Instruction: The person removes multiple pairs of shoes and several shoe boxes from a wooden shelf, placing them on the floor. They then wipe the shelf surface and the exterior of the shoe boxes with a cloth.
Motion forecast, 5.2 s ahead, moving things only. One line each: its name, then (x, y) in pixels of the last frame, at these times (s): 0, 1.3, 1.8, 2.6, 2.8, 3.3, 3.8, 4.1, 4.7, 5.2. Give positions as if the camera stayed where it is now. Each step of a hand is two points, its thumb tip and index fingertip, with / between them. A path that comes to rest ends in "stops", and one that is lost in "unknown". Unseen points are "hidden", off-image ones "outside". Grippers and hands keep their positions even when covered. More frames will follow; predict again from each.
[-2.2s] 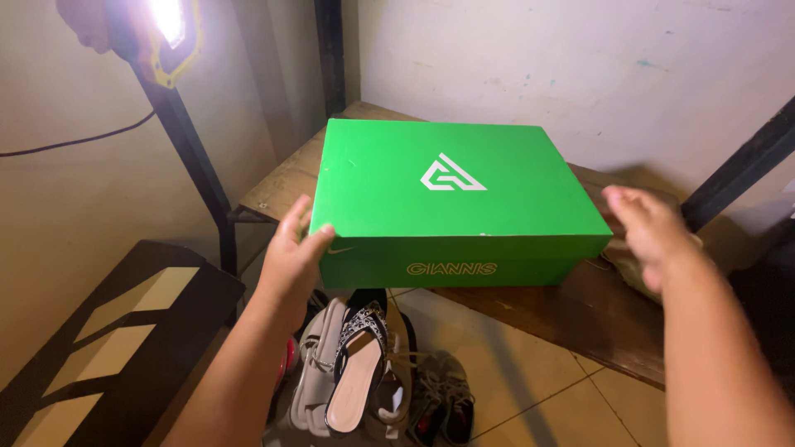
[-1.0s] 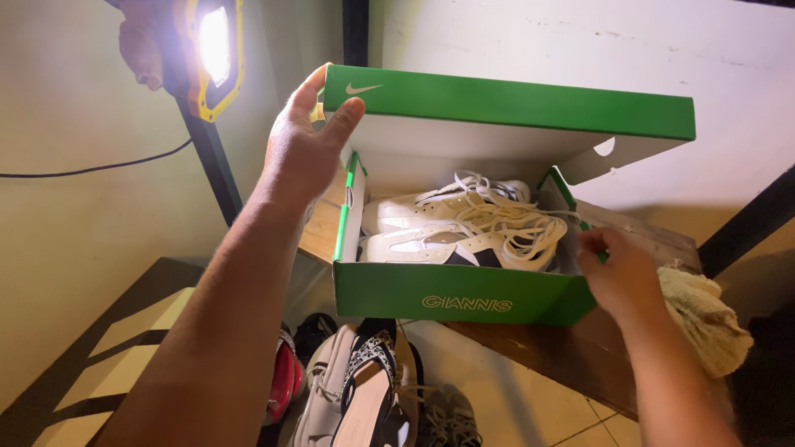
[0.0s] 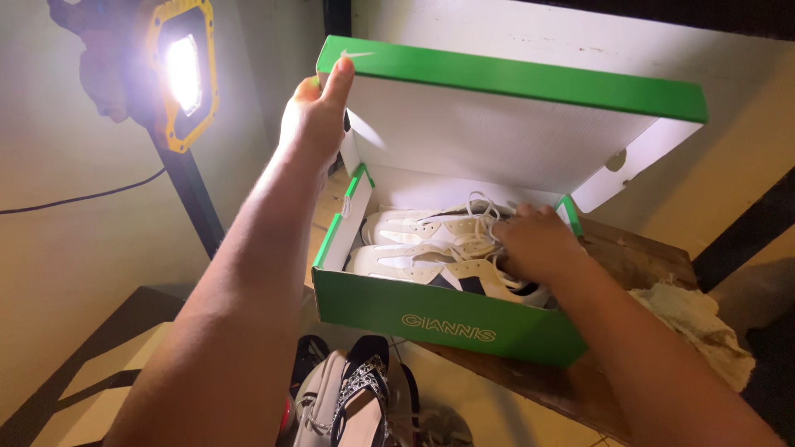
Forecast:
green Giannis shoe box: (466, 223) (462, 230) (469, 249) (454, 249) (453, 249) (454, 252) (463, 254) stops
beige cloth: (696, 328) (696, 328) (696, 328) (696, 328) (696, 328) (696, 328) (696, 328) (672, 318) (522, 231) (372, 188)
left hand: (347, 61)/(345, 81) (344, 129)/(338, 115) (343, 174)/(338, 148) (337, 216)/(330, 211) (336, 221)/(326, 210) (343, 246)/(333, 247) (423, 236)/(398, 204) (443, 246)/(420, 210) (398, 204)/(373, 197) (333, 168)/(320, 174)
right hand: (508, 262)/(502, 239) (587, 283)/(582, 263) (704, 235)/(656, 226) (620, 262)/(595, 267) (615, 266)/(599, 272) (602, 279)/(593, 283) (642, 299)/(656, 291) (687, 292)/(693, 278) (512, 243)/(510, 213) (345, 221)/(343, 203)

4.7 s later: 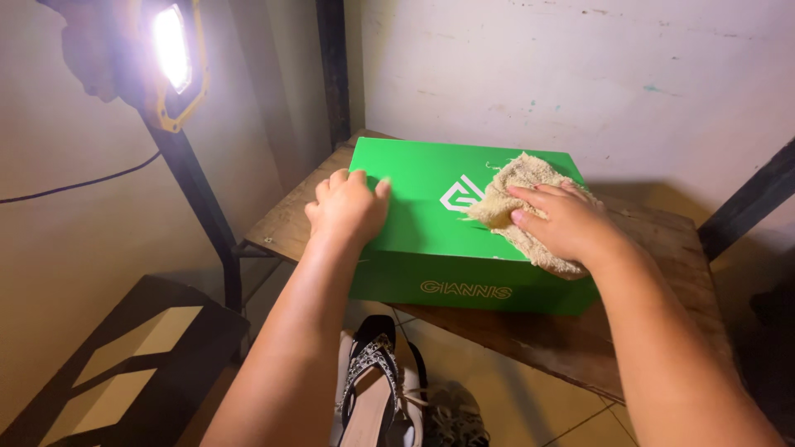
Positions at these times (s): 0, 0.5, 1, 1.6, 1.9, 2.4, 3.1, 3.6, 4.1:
green Giannis shoe box: (470, 226) (470, 226) (470, 226) (470, 226) (470, 226) (470, 226) (458, 193) (597, 202) (606, 193)
beige cloth: (528, 205) (366, 162) (515, 170) (614, 257) (628, 327) (615, 276) (582, 222) (729, 243) (728, 232)
left hand: (392, 180)/(366, 174) (322, 143)/(308, 149) (344, 196)/(350, 170) (342, 194)/(352, 165) (347, 190)/(351, 167) (415, 274)/(410, 219) (386, 197)/(366, 171) (512, 205)/(503, 173) (525, 194)/(527, 165)
right hand: (510, 218)/(508, 188) (337, 199)/(334, 180) (512, 170)/(519, 148) (614, 272)/(610, 272) (622, 319)/(617, 303) (594, 301)/(608, 276) (555, 247)/(583, 219) (694, 254)/(728, 231) (706, 240)/(742, 219)

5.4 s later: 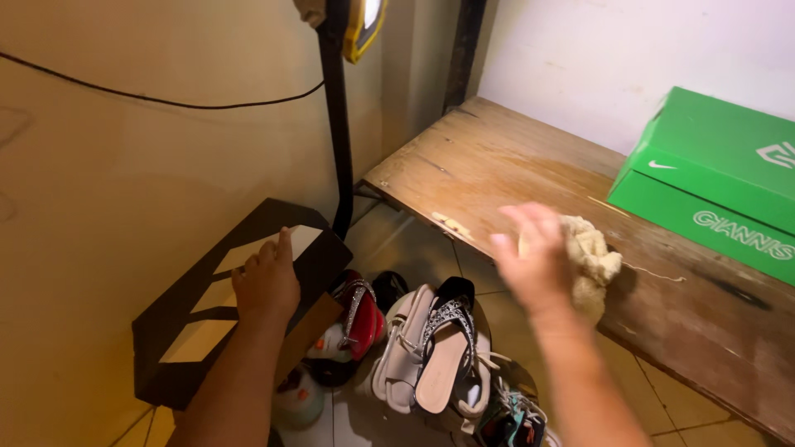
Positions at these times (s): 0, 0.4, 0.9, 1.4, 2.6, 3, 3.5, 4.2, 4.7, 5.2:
beige cloth: (588, 261) (588, 261) (588, 261) (588, 261) (588, 261) (584, 268) (565, 277) (633, 133) (533, 144) (434, 107)
black shoe box with white stripes: (236, 298) (237, 294) (222, 307) (268, 336) (514, 169) (496, 187) (514, 194) (543, 184) (532, 177) (532, 177)
left hand: (288, 274)/(283, 230) (267, 298)/(260, 258) (250, 303)/(243, 270) (280, 286)/(276, 261) (544, 156)/(550, 130) (547, 182)/(547, 155) (551, 215)/(558, 191) (562, 243)/(585, 206) (427, 119)/(393, 128) (429, 155)/(403, 129)
right hand: (490, 245)/(500, 218) (328, 312)/(332, 307) (288, 325)/(294, 322) (340, 344)/(344, 326) (532, 220)/(523, 212) (535, 245)/(533, 246) (587, 275)/(577, 257) (650, 142)/(658, 110) (519, 177)/(518, 153) (432, 127)/(429, 103)

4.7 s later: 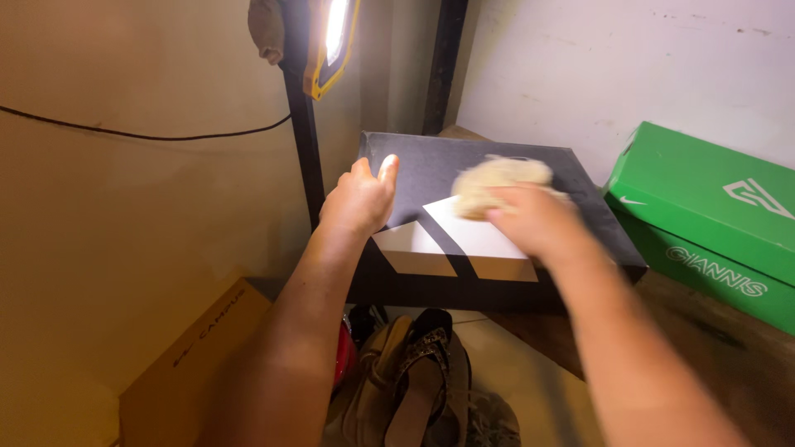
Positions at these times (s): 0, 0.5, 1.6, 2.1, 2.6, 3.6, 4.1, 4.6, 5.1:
beige cloth: (499, 184) (404, 146) (411, 181) (384, 139) (387, 187) (555, 226) (603, 230) (614, 191) (646, 230)
left hand: (393, 159)/(363, 166) (395, 194)/(372, 167) (370, 185)/(350, 157) (366, 186)/(336, 149) (361, 159)/(331, 135) (469, 191)/(433, 168) stops
right hand: (487, 216)/(487, 192) (403, 165)/(401, 141) (388, 228)/(381, 208) (365, 163)/(366, 142) (389, 243)/(369, 221) (561, 257)/(547, 223) (622, 250)/(615, 209) (607, 209)/(581, 211) (649, 228)/(636, 231)

